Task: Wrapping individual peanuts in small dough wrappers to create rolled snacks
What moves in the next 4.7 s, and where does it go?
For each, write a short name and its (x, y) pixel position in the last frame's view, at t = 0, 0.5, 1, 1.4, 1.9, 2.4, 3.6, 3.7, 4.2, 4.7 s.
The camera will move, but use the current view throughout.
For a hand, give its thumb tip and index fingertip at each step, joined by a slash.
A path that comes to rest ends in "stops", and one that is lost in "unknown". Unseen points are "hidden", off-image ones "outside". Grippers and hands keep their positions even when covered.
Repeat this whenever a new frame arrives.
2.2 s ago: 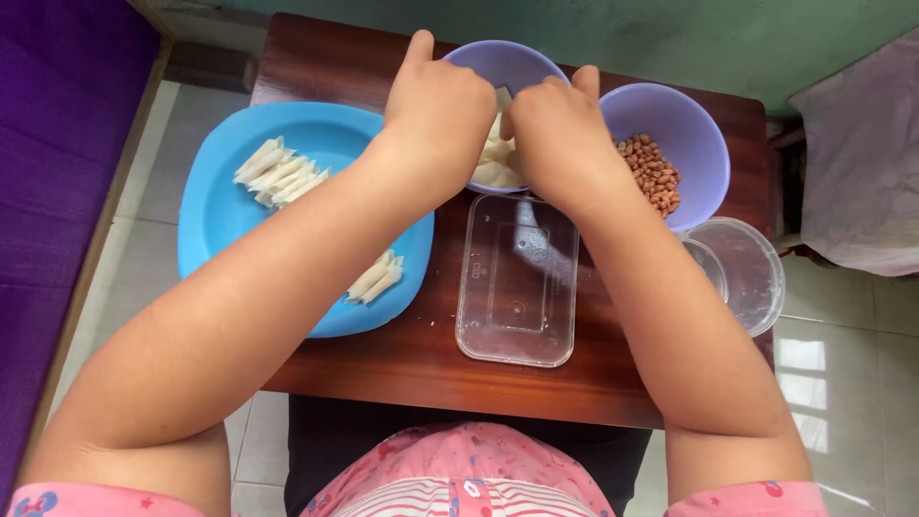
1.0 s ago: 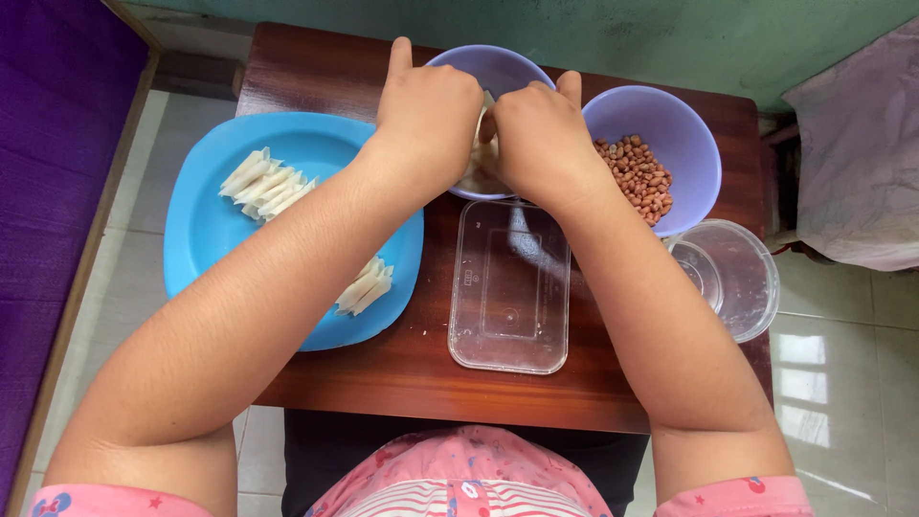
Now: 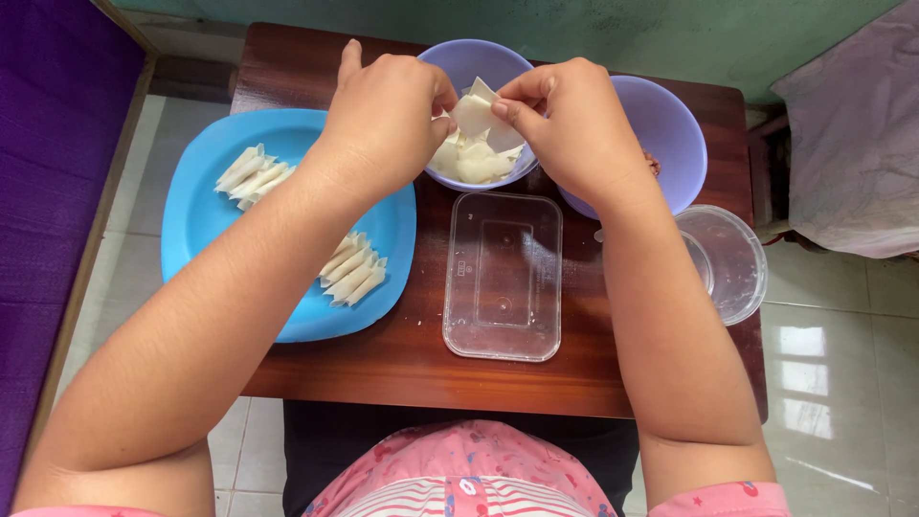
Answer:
triangular white dough wrapper: (480, 95) (484, 94) (508, 164) (547, 241) (526, 253) (521, 240) (510, 256) (511, 256) (523, 256) (511, 300)
left hand: (450, 124)/(448, 119) (479, 109)/(487, 57) (505, 196)/(503, 154) (544, 273)/(542, 235) (526, 268)/(529, 240) (515, 248)/(520, 240) (488, 232)/(496, 229) (485, 227)/(490, 225) (475, 227)/(474, 221) (503, 267)/(507, 264)
right hand: (499, 109)/(491, 116) (496, 104)/(491, 111) (515, 194)/(515, 199) (546, 261)/(538, 255) (533, 262)/(522, 258) (529, 254)/(520, 246) (542, 244)/(531, 243) (545, 241)/(535, 243) (544, 255)/(535, 251) (526, 265)/(512, 237)

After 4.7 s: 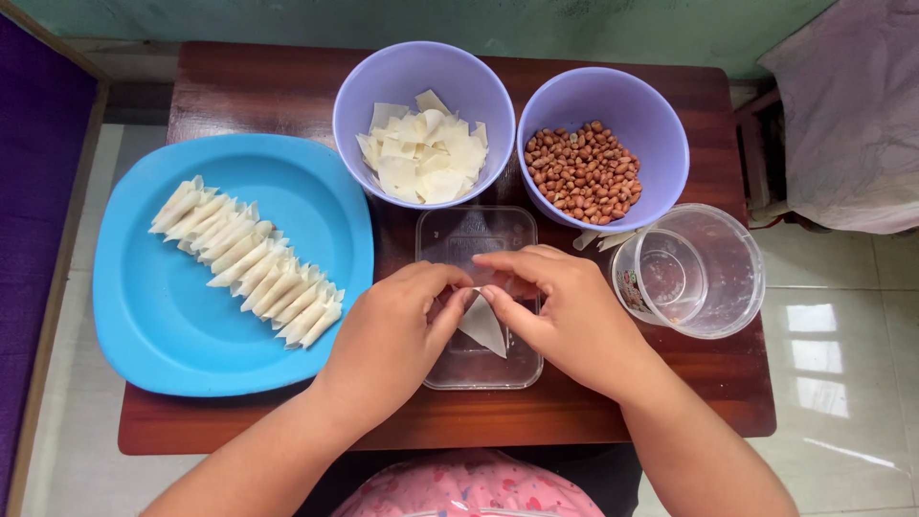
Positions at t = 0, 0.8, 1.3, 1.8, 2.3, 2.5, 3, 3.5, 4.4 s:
triangular white dough wrapper: (484, 325) (480, 327) (480, 327) (480, 327) (480, 327) (480, 327) (480, 327) (483, 330) (476, 304)
left hand: (465, 296)/(470, 292) (505, 177)/(505, 191) (543, 159)/(558, 164) (547, 131)/(559, 135) (564, 161)/(571, 163) (561, 159)/(566, 161) (609, 172)/(600, 157) (471, 322)/(464, 313) (473, 310)/(473, 281)
right hand: (488, 294)/(473, 261) (652, 155)/(635, 144) (630, 187)/(617, 179) (635, 166)/(625, 154) (607, 191)/(602, 180) (613, 190)/(609, 178) (620, 171)/(638, 159) (496, 331)/(492, 320) (491, 304)/(485, 291)

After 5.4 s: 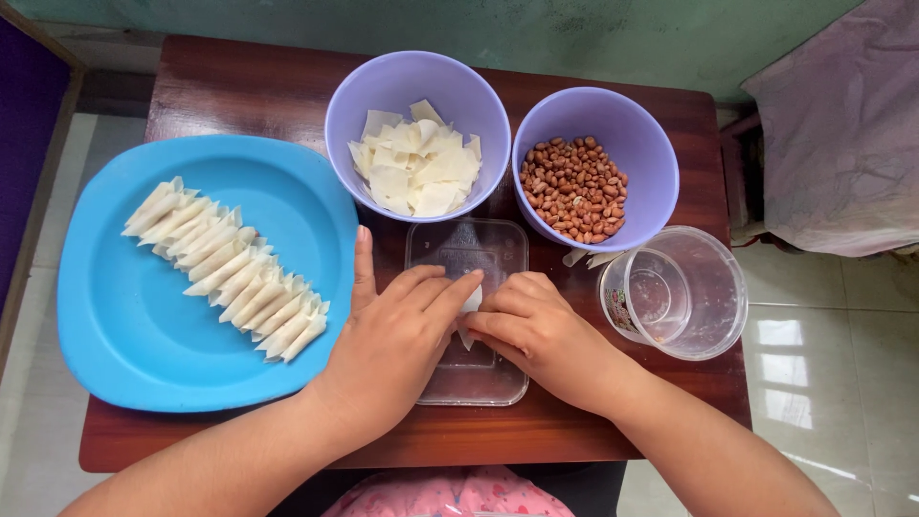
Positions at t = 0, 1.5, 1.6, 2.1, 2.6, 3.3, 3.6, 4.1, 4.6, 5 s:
left hand: (449, 314)/(473, 273) (453, 324)/(485, 279) (448, 320)/(483, 281) (461, 308)/(460, 306) (454, 316)/(461, 303) (469, 339)/(460, 338) (469, 337)/(458, 335) (468, 323)/(460, 324) (460, 322)/(455, 321) (471, 337)/(465, 340)

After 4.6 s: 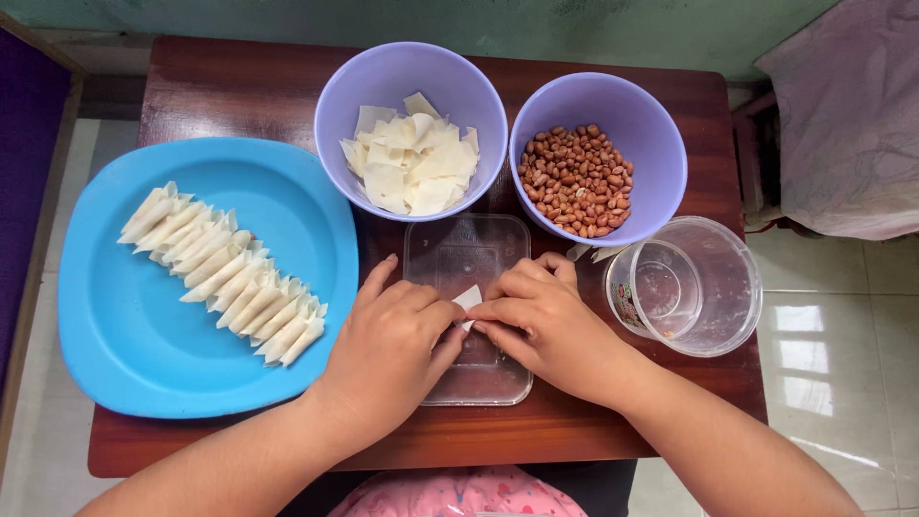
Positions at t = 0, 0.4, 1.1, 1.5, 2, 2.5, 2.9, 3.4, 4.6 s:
left hand: (460, 323)/(455, 321) (471, 338)/(466, 340) (469, 327)/(456, 325) (469, 329)/(459, 319) (473, 327)/(461, 315) (470, 320)/(458, 312) (461, 313)/(456, 311) (466, 316)/(462, 303) (470, 311)/(461, 295)
right hand: (477, 328)/(465, 320) (476, 331)/(470, 325) (474, 326)/(465, 312) (480, 327)/(476, 325) (476, 323)/(481, 318) (478, 319)/(479, 310) (474, 321)/(473, 308) (474, 317)/(473, 306) (479, 309)/(476, 301)

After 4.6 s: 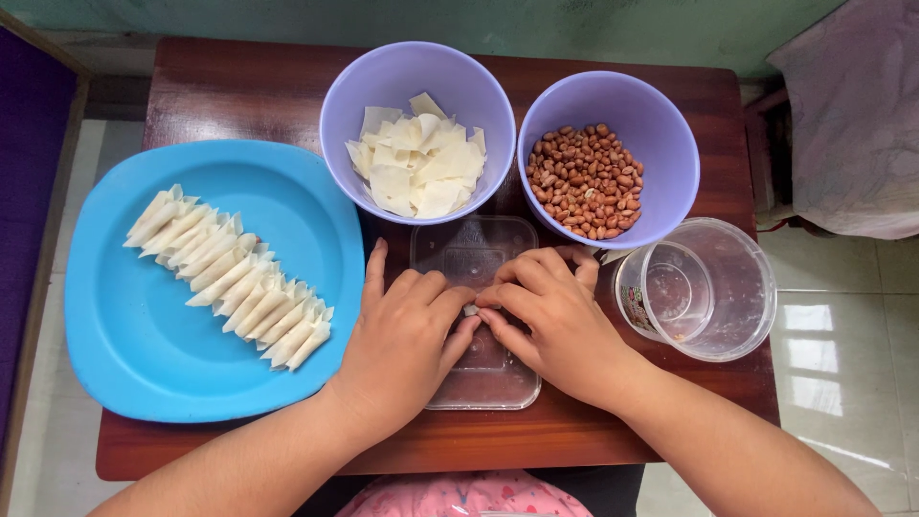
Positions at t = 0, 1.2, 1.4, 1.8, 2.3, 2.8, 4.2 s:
triangular white dough wrapper: (471, 309) (472, 308) (475, 308) (479, 306) (479, 305) (488, 304) (497, 298)
left hand: (476, 315)/(467, 298) (474, 316)/(475, 294) (472, 314)/(468, 310) (473, 306)/(465, 305) (477, 304)/(479, 295) (484, 308)/(484, 303) (493, 310)/(502, 287)
right hand: (486, 313)/(482, 304) (487, 314)/(483, 306) (486, 312)/(480, 304) (484, 318)/(481, 302) (487, 308)/(477, 300) (494, 304)/(487, 309) (507, 302)/(499, 295)

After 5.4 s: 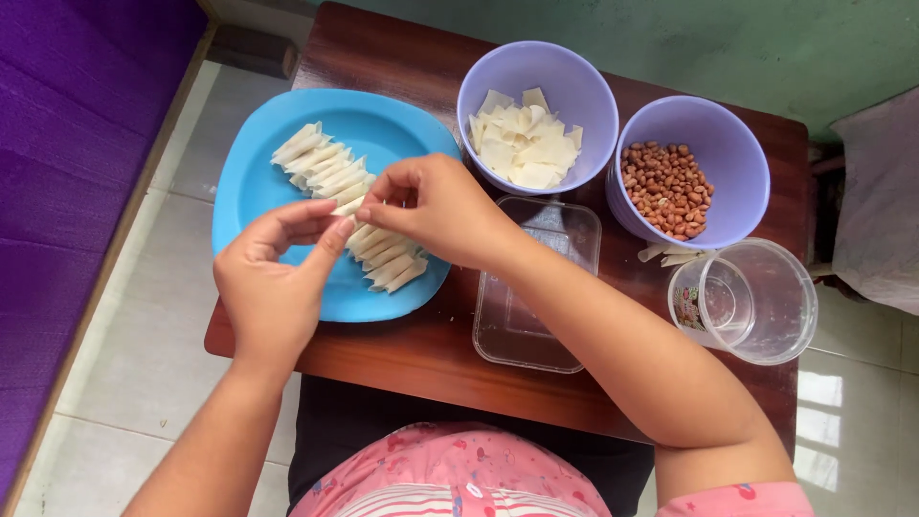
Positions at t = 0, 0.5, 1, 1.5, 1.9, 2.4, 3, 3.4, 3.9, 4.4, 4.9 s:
triangular white dough wrapper: hidden hidden hidden hidden hidden hidden (564, 259) (562, 296) (547, 299) (543, 287) hidden
left hand: (351, 221)/(332, 201) (348, 210)/(336, 189) (349, 212)/(342, 206) (436, 199)/(438, 197) (525, 158)/(530, 144) (513, 141)/(511, 149) (558, 255)/(540, 266) (550, 283)/(549, 290) (537, 268)/(548, 259) (532, 306)/(537, 295) (596, 306)/(583, 299)
right hand: (367, 216)/(369, 216) (369, 204)/(371, 206) (365, 208)/(366, 199) (512, 173)/(502, 156) (568, 160)/(568, 146) (572, 144)/(567, 151) (569, 267)/(563, 262) (567, 307)/(557, 308) (589, 294)/(586, 285) (546, 318)/(550, 304) (612, 315)/(613, 299)

